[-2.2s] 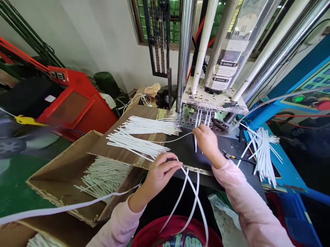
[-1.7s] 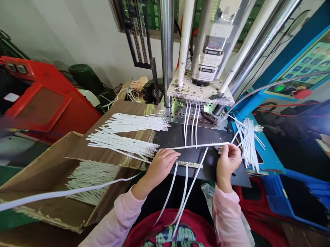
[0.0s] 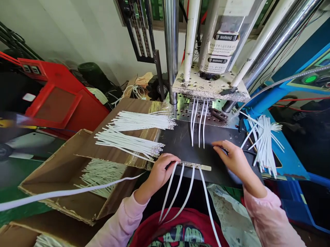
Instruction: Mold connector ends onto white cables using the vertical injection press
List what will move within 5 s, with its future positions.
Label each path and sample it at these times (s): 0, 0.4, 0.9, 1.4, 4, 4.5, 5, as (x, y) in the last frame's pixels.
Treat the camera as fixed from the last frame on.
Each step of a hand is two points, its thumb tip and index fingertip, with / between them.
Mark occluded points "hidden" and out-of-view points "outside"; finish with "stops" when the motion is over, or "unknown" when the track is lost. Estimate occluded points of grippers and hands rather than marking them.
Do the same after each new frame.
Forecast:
metal jig bar: (192, 165) (191, 163) (191, 165) (192, 141) hidden hidden hidden
metal jig bar: hidden hidden hidden (210, 138) (201, 158) stops
bunch of four white cables: (199, 123) (199, 123) (199, 123) (214, 177) (206, 192) stops
white cable: (168, 191) (174, 183) (176, 170) (167, 179) (191, 131) (193, 128) (193, 128)
white cable: (176, 193) (178, 185) (181, 173) (170, 180) (193, 131) (197, 128) (197, 128)
white cable: (187, 197) (191, 186) (192, 173) (182, 180) (200, 131) (203, 129) (203, 129)
white cable: (209, 206) (206, 186) (199, 173) (210, 182) (206, 132) (208, 129) (208, 129)
left hand: (176, 161)/(180, 161) (177, 159)/(181, 161) (179, 164)/(183, 162) (182, 144)/(182, 141) (195, 105)/(199, 101) (179, 160)/(173, 136) (158, 169)/(166, 150)
right hand: (215, 147)/(212, 145) (216, 110)/(214, 110) unknown

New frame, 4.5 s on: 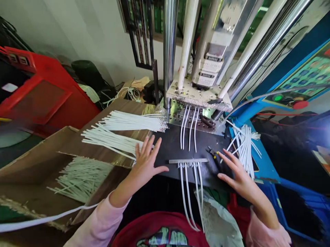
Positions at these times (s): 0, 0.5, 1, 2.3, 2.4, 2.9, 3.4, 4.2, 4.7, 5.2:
metal jig bar: (188, 161) (188, 161) (188, 161) (183, 158) (183, 157) (191, 164) (183, 153) (179, 155) (189, 154) (196, 160)
bunch of four white cables: (192, 196) (192, 196) (192, 196) (178, 185) (178, 185) (181, 190) (179, 184) (176, 186) (176, 171) (247, 159)
clear plastic runner scrap: hidden hidden hidden (229, 161) (239, 176) hidden hidden hidden hidden hidden
left hand: (168, 161)/(163, 137) (147, 169)/(156, 150) (145, 169)/(155, 149) (167, 153)/(169, 152) (167, 151)/(168, 152) (171, 152)/(174, 153) (177, 162)/(178, 171) (193, 183)/(187, 198) (184, 157)/(178, 140) (181, 154)/(184, 148)
right hand: (219, 169)/(218, 151) (222, 183)/(219, 164) (221, 182)/(221, 164) (239, 149)/(234, 153) (244, 156)/(241, 162) (217, 168)/(209, 167) (185, 159)/(192, 169) (181, 159)/(187, 166) (191, 158)/(184, 155) (250, 157)/(242, 153)

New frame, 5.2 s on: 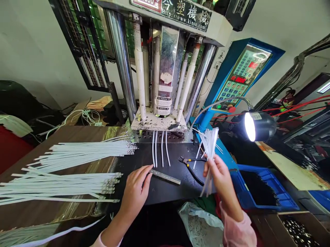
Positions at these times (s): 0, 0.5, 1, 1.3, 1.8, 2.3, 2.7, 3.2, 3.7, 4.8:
metal jig bar: (165, 177) (160, 180) (144, 192) (134, 189) (131, 194) (124, 194) (124, 194) (124, 194) (124, 194) (151, 184)
bunch of four white cables: (210, 159) (211, 148) hidden hidden hidden hidden hidden hidden hidden hidden
white cable: hidden hidden hidden hidden hidden hidden (76, 164) (75, 170) outside (111, 225)
white cable: hidden hidden hidden hidden hidden hidden hidden hidden (165, 147) (158, 222)
left hand: (151, 175)/(154, 167) (151, 179)/(155, 169) (154, 185)/(152, 184) (132, 164)/(135, 161) (119, 161)/(121, 161) (111, 159)/(117, 160) (99, 159)/(100, 160) (90, 170)/(88, 169) (104, 190)/(108, 186) (141, 183)/(147, 177)
right hand: (208, 158)/(203, 156) (211, 134)/(211, 137) (162, 184)/(159, 181) (157, 180)/(154, 177) (156, 180)/(152, 180) (129, 156)/(124, 158) (124, 161)/(125, 160) (124, 157)/(126, 158) (190, 135)/(191, 131) (161, 183)/(158, 183)

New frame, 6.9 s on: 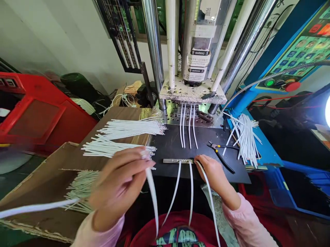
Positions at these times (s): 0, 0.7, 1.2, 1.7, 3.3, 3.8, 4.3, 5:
metal jig bar: hidden hidden hidden (192, 111) (194, 163) stops
metal jig bar: (180, 161) (187, 161) (188, 162) (189, 152) hidden hidden hidden hidden
white cable: (180, 126) (180, 126) (180, 126) (183, 138) (186, 175) stops
white cable: (184, 126) (184, 126) (184, 126) (187, 138) (192, 175) stops
white cable: (189, 126) (189, 126) (189, 126) (194, 138) (203, 182) stops
white cable: (194, 126) (194, 126) (194, 126) (199, 136) (207, 180) stops
white cable: (175, 192) (175, 190) (177, 180) (167, 176) hidden (181, 131) (181, 135) (180, 130)
white cable: (192, 193) (192, 188) (191, 178) (181, 173) hidden (186, 131) stops
white cable: hidden (164, 193) (172, 179) (160, 175) hidden (177, 131) (178, 136) (177, 130)
white cable: (211, 199) (207, 194) (200, 179) (191, 174) hidden (194, 131) (194, 135) (193, 130)
right hand: (197, 162)/(195, 163) (207, 130)/(205, 128) unknown

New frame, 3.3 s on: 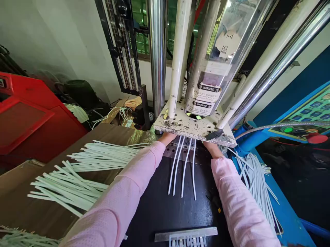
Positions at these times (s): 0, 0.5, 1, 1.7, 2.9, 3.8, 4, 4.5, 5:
metal jig bar: (186, 234) (186, 234) (186, 234) (186, 234) outside outside outside outside (180, 238)
white cable: (171, 243) (171, 243) (171, 243) (171, 243) outside outside outside (167, 217) outside
white cable: (181, 243) (181, 243) (181, 243) (181, 243) outside (149, 242) outside (174, 218) (176, 241)
white cable: (194, 243) (194, 243) (194, 243) (194, 243) outside outside outside (179, 243) outside
white cable: (202, 243) (202, 243) (202, 243) (202, 243) outside (193, 233) outside outside outside
white cable: hidden (176, 166) (175, 172) (170, 181) stops
white cable: hidden (182, 167) (183, 169) (182, 174) stops
white cable: hidden (171, 166) (170, 173) stops
white cable: hidden (192, 169) (192, 173) (190, 177) stops

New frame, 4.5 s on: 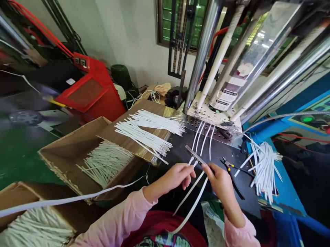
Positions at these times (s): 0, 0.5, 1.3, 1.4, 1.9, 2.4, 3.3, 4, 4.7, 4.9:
metal jig bar: (197, 157) (209, 153) (190, 159) (189, 158) (187, 152) (187, 152) (196, 159) (196, 164) stops
white cable: (190, 163) (191, 172) (174, 90) hidden hidden hidden hidden hidden hidden hidden
white cable: (193, 167) (196, 173) (176, 90) hidden hidden hidden hidden hidden hidden hidden
white cable: (190, 191) (192, 193) (180, 94) hidden hidden hidden hidden hidden hidden hidden
white cable: (196, 202) (200, 200) (183, 94) hidden hidden hidden hidden hidden hidden hidden
white cable: hidden hidden hidden hidden hidden (197, 121) (174, 176) (208, 197) (199, 195) (200, 196)
left hand: (194, 164)/(193, 175) (195, 175)/(194, 190) (175, 93)/(176, 69) (177, 116)/(182, 112) (169, 133)/(171, 133) (172, 128)/(172, 130) (191, 154)/(193, 155) (189, 162)/(190, 164) (190, 158)/(191, 162) (188, 159)/(190, 162)
right hand: (203, 164)/(204, 170) (215, 163)/(218, 167) (197, 166)/(196, 163) (195, 166)/(195, 163) (180, 135)/(179, 136) (217, 128)/(217, 128) (201, 164)/(198, 161) (203, 167)/(201, 169) (201, 164)/(198, 166) (200, 166)/(197, 167)

